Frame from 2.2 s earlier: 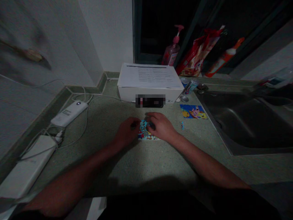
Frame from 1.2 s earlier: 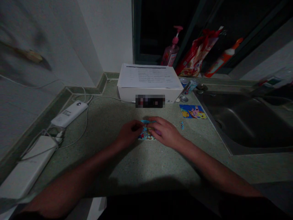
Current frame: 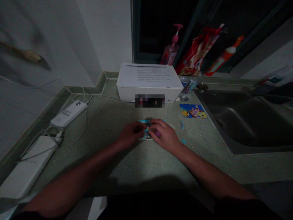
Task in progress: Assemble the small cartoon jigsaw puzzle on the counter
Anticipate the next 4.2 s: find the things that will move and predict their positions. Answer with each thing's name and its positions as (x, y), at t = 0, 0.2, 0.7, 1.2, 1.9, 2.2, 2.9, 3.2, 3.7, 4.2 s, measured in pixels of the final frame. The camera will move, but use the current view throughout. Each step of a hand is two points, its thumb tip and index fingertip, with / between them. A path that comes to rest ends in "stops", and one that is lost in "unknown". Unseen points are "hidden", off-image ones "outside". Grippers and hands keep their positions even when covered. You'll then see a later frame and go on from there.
left hand: (144, 133)/(146, 129) (144, 134)/(146, 129) (145, 132)/(144, 130) (141, 128)/(142, 127) (141, 128)/(142, 126) (141, 129)/(142, 127) (136, 130)/(142, 129) (137, 132)/(143, 130) (137, 131)/(143, 127) (136, 126)/(140, 123)
right hand: (149, 131)/(149, 129) (149, 131)/(148, 130) (148, 134)/(146, 129) (149, 135)/(147, 132) (149, 135)/(147, 131) (148, 134)/(146, 131) (148, 134)/(145, 132) (148, 133)/(145, 132) (166, 120)/(162, 118) (188, 121)/(184, 121)

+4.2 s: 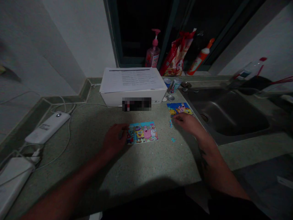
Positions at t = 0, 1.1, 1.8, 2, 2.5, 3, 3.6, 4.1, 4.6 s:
small blue patterned jigsaw piece: (171, 121) (169, 121) (170, 121) (165, 121) (136, 133) (135, 134) (135, 133) (143, 127) (142, 127)
left hand: (125, 131)/(129, 128) (125, 131)/(130, 129) (125, 132)/(130, 129) (127, 133)/(131, 130) (133, 136)/(133, 135) (133, 136)/(133, 135) (133, 136)/(133, 135) (131, 133)/(131, 132) (131, 133)/(131, 132)
right hand: (176, 120)/(173, 120) (170, 122)/(169, 120) (172, 121)/(171, 122) (167, 121)/(167, 121) (138, 136)/(138, 136) (138, 137)/(137, 134) (139, 138)/(136, 134) (147, 128)/(145, 125) (146, 129)/(144, 126)

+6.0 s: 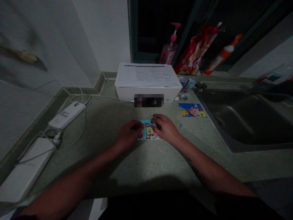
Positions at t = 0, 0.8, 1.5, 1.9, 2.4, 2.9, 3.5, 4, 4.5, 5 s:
small blue patterned jigsaw piece: (181, 126) (181, 126) (181, 126) (181, 126) (182, 126) (182, 126) (160, 127) (149, 133) stops
left hand: (141, 129)/(142, 128) (141, 129)/(142, 128) (138, 125)/(139, 125) (135, 123)/(136, 122) (136, 124)/(136, 123) (136, 124)/(137, 123) (146, 133)/(146, 131) (145, 134)/(146, 133) (146, 133)/(146, 133) (147, 136)/(150, 132)
right hand: (153, 126)/(151, 123) (154, 124)/(153, 125) (175, 115)/(172, 114) (187, 125)/(185, 126) (184, 127)/(182, 126) (184, 127)/(184, 127) (160, 128)/(160, 127) (150, 135)/(151, 134) (149, 137)/(150, 138) (150, 134)/(152, 137)

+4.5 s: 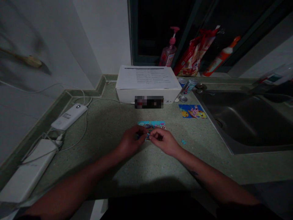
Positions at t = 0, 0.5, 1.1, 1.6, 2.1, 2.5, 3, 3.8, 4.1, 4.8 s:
small blue patterned jigsaw piece: (149, 134) (149, 135) (142, 130) (142, 128) (142, 128) (143, 128) (143, 128) hidden hidden hidden
small turquoise jigsaw piece: (184, 142) (184, 142) (184, 142) (184, 142) (184, 142) (184, 142) (184, 142) (184, 141) (184, 142) (179, 134)
left hand: (146, 134)/(146, 134) (147, 137)/(151, 133) (142, 130)/(145, 129) (142, 128)/(144, 126) (141, 128)/(145, 127) (142, 128)/(145, 128) (140, 133)/(147, 131) (133, 122)/(136, 121) (133, 121)/(135, 121) (134, 124)/(137, 123)
right hand: (150, 138)/(151, 139) (151, 136)/(153, 138) (153, 132)/(152, 133) (155, 133)/(153, 134) (154, 134)/(152, 134) (155, 133)/(152, 134) (157, 131)/(156, 132) (187, 140)/(185, 139) (185, 143)/(182, 141) (180, 133)/(178, 133)

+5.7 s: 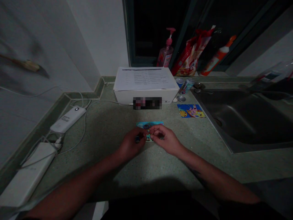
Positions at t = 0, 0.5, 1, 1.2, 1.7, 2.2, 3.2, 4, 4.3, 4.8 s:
small turquoise jigsaw piece: (148, 134) (149, 137) (150, 138) (150, 138) (157, 127) (159, 126) (148, 140) (148, 138) (149, 138) (159, 125)
left hand: (145, 138)/(147, 136) (147, 139)/(147, 139) (147, 139)/(145, 138) (146, 139)/(145, 138) (141, 131)/(141, 131) (140, 131)/(141, 130) (146, 137)/(146, 136) (146, 138)/(146, 136) (146, 138)/(146, 136) (144, 134)/(145, 133)
right hand: (150, 136)/(149, 133) (151, 139)/(151, 140) (151, 141)/(149, 138) (152, 141)/(149, 137) (160, 129)/(159, 127) (161, 127)/(159, 125) (151, 141)/(148, 138) (153, 138)/(148, 135) (152, 140)/(149, 135) (160, 127)/(159, 124)

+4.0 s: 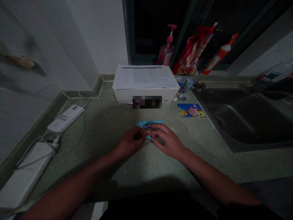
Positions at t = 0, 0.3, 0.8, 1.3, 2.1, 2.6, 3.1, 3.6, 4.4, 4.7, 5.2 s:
small turquoise jigsaw piece: (148, 137) (149, 138) (159, 124) (158, 126) (158, 126) (158, 125) (158, 125) (158, 125) hidden hidden hidden
left hand: (146, 138)/(146, 136) (146, 138)/(146, 136) (144, 134)/(144, 133) (144, 135)/(144, 133) (144, 135)/(144, 133) (144, 134)/(144, 132) (142, 133)/(143, 132) (140, 133)/(142, 131) (144, 140)/(147, 135) (144, 141)/(148, 136) (136, 127)/(137, 128)
right hand: (153, 138)/(148, 135) (152, 140)/(148, 135) (160, 127)/(159, 123) (160, 127)/(158, 124) (159, 127)/(155, 124) (159, 126)/(157, 126) (160, 125)/(159, 126) (159, 128)/(156, 127) (156, 135)/(154, 129) (158, 141)/(153, 133) (165, 126)/(162, 125)

